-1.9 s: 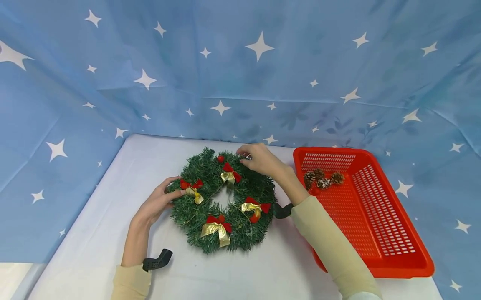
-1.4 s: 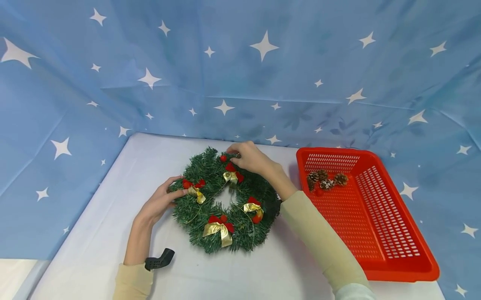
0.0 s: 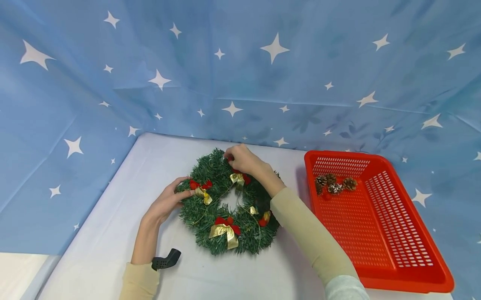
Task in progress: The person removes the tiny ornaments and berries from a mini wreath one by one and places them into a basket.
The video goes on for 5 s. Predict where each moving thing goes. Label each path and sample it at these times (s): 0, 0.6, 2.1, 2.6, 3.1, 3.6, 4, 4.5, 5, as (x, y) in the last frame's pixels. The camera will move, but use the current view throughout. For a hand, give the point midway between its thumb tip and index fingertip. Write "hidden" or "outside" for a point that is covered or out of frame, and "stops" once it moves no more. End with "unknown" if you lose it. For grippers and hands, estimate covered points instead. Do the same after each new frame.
small red berry ornament: (230, 157) (231, 157) (242, 157) (250, 161) (259, 165) (270, 168) (277, 168) (294, 172) (312, 176)
right hand: (229, 160) (231, 159) (242, 158) (251, 163) (261, 167) (273, 168) (281, 169) (298, 173) (317, 174)

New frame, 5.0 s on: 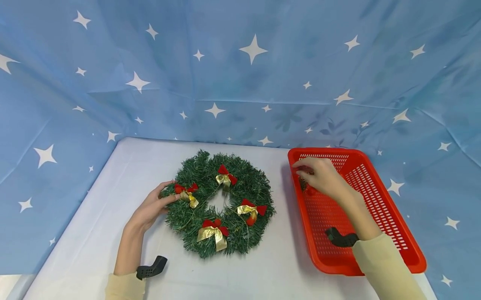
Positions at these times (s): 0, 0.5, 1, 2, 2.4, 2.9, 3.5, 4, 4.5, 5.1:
small red berry ornament: (295, 172) (307, 175) (317, 179) (326, 187) (326, 190) stops
right hand: (299, 171) (310, 174) (321, 179) (332, 186) (331, 189) (330, 191) (330, 186) (326, 184) (319, 182) (308, 181)

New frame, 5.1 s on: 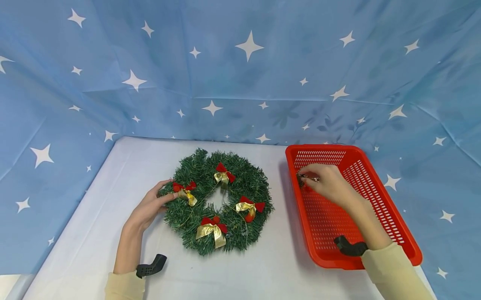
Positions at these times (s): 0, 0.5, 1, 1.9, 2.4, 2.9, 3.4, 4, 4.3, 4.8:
right hand: (305, 178) (295, 184) (283, 192) (270, 203) (262, 211) (256, 216) (251, 221) stops

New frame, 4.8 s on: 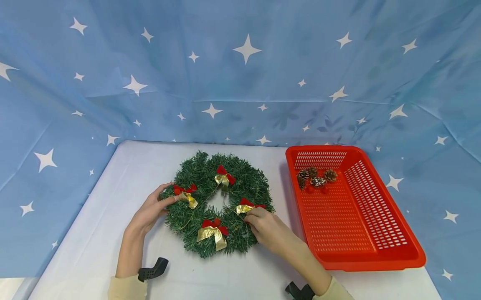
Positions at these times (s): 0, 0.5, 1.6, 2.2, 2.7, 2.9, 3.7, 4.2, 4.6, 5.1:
small red berry ornament: (249, 221) (249, 221) (251, 220) (261, 214) (272, 208) (278, 205) (300, 195) (315, 187) (323, 184) (329, 180)
right hand: (250, 224) (251, 224) (256, 224) (265, 217) (275, 209) (281, 207) (305, 199) (318, 191) (325, 185) (332, 180)

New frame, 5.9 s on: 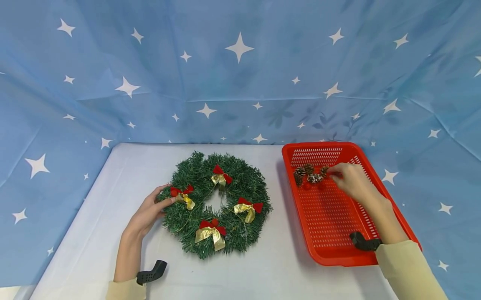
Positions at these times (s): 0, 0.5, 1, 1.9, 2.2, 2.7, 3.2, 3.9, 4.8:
small red berry ornament: (330, 177) (330, 179) (330, 182) (328, 186) (329, 187) hidden hidden hidden hidden
right hand: (334, 176) (333, 179) (334, 181) (332, 185) (332, 185) (324, 181) (313, 177) (301, 178) (285, 179)

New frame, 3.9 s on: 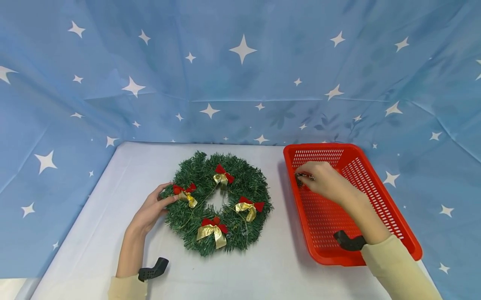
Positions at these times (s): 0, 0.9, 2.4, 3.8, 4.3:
right hand: (302, 177) (286, 179) (254, 192) (236, 204) (229, 210)

